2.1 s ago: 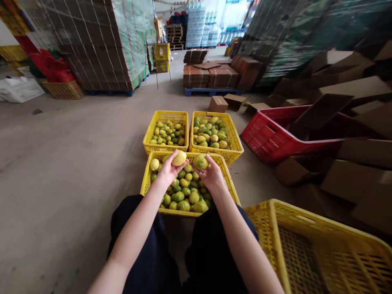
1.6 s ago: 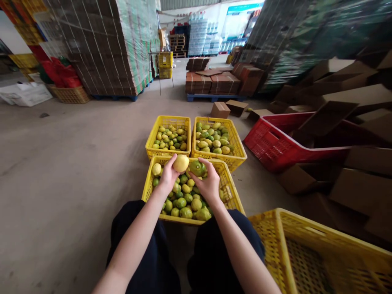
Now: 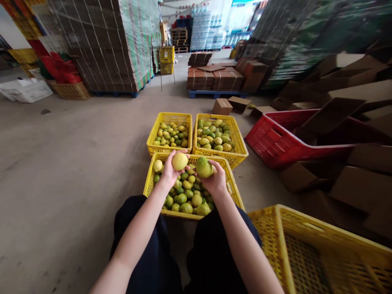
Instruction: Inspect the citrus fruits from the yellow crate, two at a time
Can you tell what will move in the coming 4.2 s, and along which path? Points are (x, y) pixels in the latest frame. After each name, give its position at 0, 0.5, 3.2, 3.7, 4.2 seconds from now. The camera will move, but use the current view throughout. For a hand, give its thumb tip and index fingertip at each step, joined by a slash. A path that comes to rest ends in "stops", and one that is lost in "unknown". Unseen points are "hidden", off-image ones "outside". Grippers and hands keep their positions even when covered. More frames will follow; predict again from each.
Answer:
left hand: (177, 151)/(186, 152) (176, 153)/(179, 152) (165, 190)/(164, 186) (165, 189)/(162, 185) (168, 185)/(167, 175)
right hand: (208, 159)/(202, 160) (216, 160)/(209, 154) unknown

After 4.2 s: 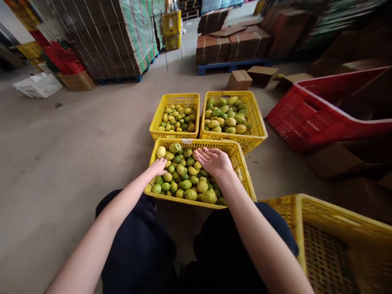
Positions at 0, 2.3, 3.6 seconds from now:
large bumpy yellow-green citrus: hidden (251, 154) (221, 150)
left hand: (171, 171)/(170, 162) (209, 156)/(209, 157) (206, 145)/(205, 136)
right hand: (208, 152)/(206, 147) (262, 149)/(254, 140) (231, 137)/(222, 139)

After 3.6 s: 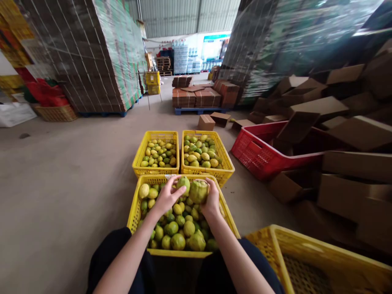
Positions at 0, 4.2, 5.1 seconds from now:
large bumpy yellow-green citrus: (198, 191) (202, 226) (185, 217)
small yellow-green lemon: (183, 185) hidden (163, 213)
right hand: (205, 179)/(198, 180) (205, 215)/(202, 216) (190, 208)/(184, 207)

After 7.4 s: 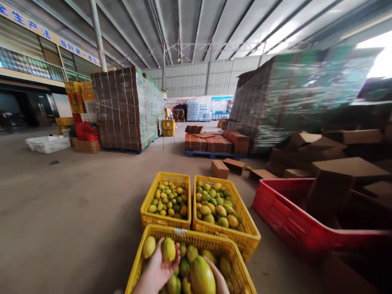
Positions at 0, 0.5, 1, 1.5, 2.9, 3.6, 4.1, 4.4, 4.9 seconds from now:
large bumpy yellow-green citrus: hidden (200, 289) outside outside outside (199, 273) (198, 262) (200, 260) (201, 255)
small yellow-green lemon: (168, 250) (164, 257) (167, 274) (165, 291) (172, 290) (168, 261) (173, 252) (179, 256) (179, 251)
left hand: (167, 237)/(171, 242) (161, 243)/(169, 247) (166, 255)/(175, 260) (169, 258)/(170, 280) (175, 259)/(182, 287) (164, 251)/(179, 259) (183, 263)/(173, 241) (187, 274)/(176, 246) (180, 259)/(173, 239)

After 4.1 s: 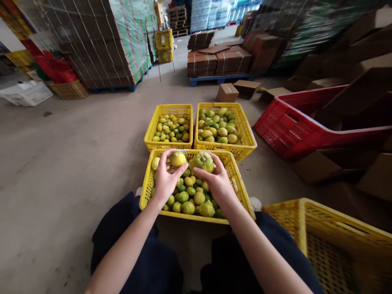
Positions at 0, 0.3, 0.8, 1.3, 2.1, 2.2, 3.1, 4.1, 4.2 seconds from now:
large bumpy yellow-green citrus: (202, 163) (205, 162) (206, 158) (202, 159) (214, 164) (214, 165) (209, 168) (201, 171) (200, 171)
small yellow-green lemon: (178, 159) (183, 162) (183, 158) (181, 157) (181, 160) (182, 161) (174, 164) (172, 168) (173, 168)
left hand: (188, 165)/(177, 152) (192, 172)/(180, 154) (185, 163)/(177, 151) (174, 156)/(175, 151) (175, 157)/(182, 158) (176, 158)/(182, 158) (171, 155)/(180, 162) stops
right hand: (196, 168)/(204, 154) (196, 171)/(211, 153) (207, 161)/(208, 150) (213, 157)/(206, 150) (222, 153)/(210, 154) (222, 153)/(209, 155) (214, 155)/(205, 159) (204, 161)/(196, 162) (204, 161)/(196, 163)

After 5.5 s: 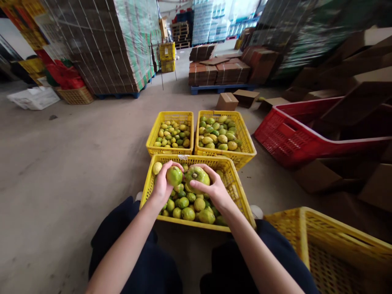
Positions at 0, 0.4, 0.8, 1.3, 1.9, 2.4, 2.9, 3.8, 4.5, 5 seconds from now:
large bumpy yellow-green citrus: (198, 179) (197, 178) (198, 176) (199, 175) (208, 178) (211, 179) (211, 180) (209, 180) (206, 179) (206, 176)
small yellow-green lemon: (175, 176) (178, 175) (179, 173) (180, 169) (172, 175) (177, 176) (178, 177) (177, 177) (175, 176) (170, 170)
left hand: (173, 161)/(181, 169) (174, 162)/(183, 169) (173, 161)/(181, 163) (174, 163)/(184, 162) (170, 166)/(176, 161) (177, 165)/(178, 162) (178, 165)/(180, 161) (177, 165)/(178, 162) (173, 166)/(176, 163) (167, 161)/(173, 159)
right hand: (191, 182)/(193, 169) (188, 182)/(192, 168) (198, 169)/(198, 164) (203, 167)/(197, 167) (215, 165)/(202, 161) (215, 164)/(206, 163) (214, 165)/(206, 164) (213, 166)/(205, 164) (211, 164)/(200, 162) (213, 164)/(202, 161)

